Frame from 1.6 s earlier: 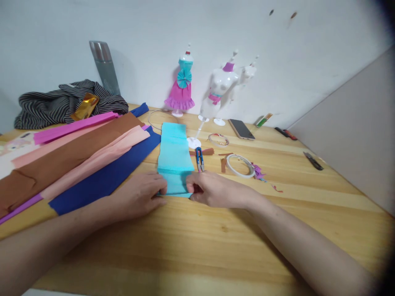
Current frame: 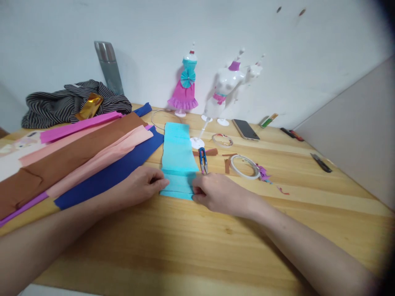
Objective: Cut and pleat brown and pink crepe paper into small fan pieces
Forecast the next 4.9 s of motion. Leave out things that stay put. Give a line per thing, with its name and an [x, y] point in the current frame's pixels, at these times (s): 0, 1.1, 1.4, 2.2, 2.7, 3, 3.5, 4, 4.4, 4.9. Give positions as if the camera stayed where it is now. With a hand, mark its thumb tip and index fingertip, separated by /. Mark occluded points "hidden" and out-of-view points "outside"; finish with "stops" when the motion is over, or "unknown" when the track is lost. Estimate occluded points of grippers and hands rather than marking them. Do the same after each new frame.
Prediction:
left hand: [168, 182]/[155, 191] [166, 182]/[162, 189] [164, 186]/[159, 194] [169, 191]/[165, 196] [167, 184]/[160, 192] [165, 184]/[159, 191] [164, 181]/[159, 188] [164, 183]/[167, 187] [161, 185]/[164, 187] [164, 185]/[158, 191]
right hand: [198, 194]/[201, 198] [193, 187]/[190, 191] [194, 192]/[193, 197] [196, 191]/[195, 195] [193, 184]/[195, 189] [194, 185]/[189, 187] [190, 183]/[191, 188] [190, 183]/[193, 190] [189, 184]/[192, 188] [188, 184]/[192, 187]

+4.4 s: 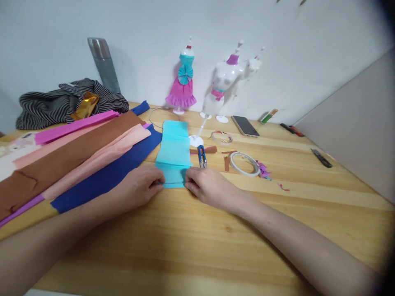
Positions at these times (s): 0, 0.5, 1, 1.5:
right hand: [188, 183]/[192, 187] [187, 183]/[191, 185] [197, 186]/[195, 187] [195, 184]/[197, 186]

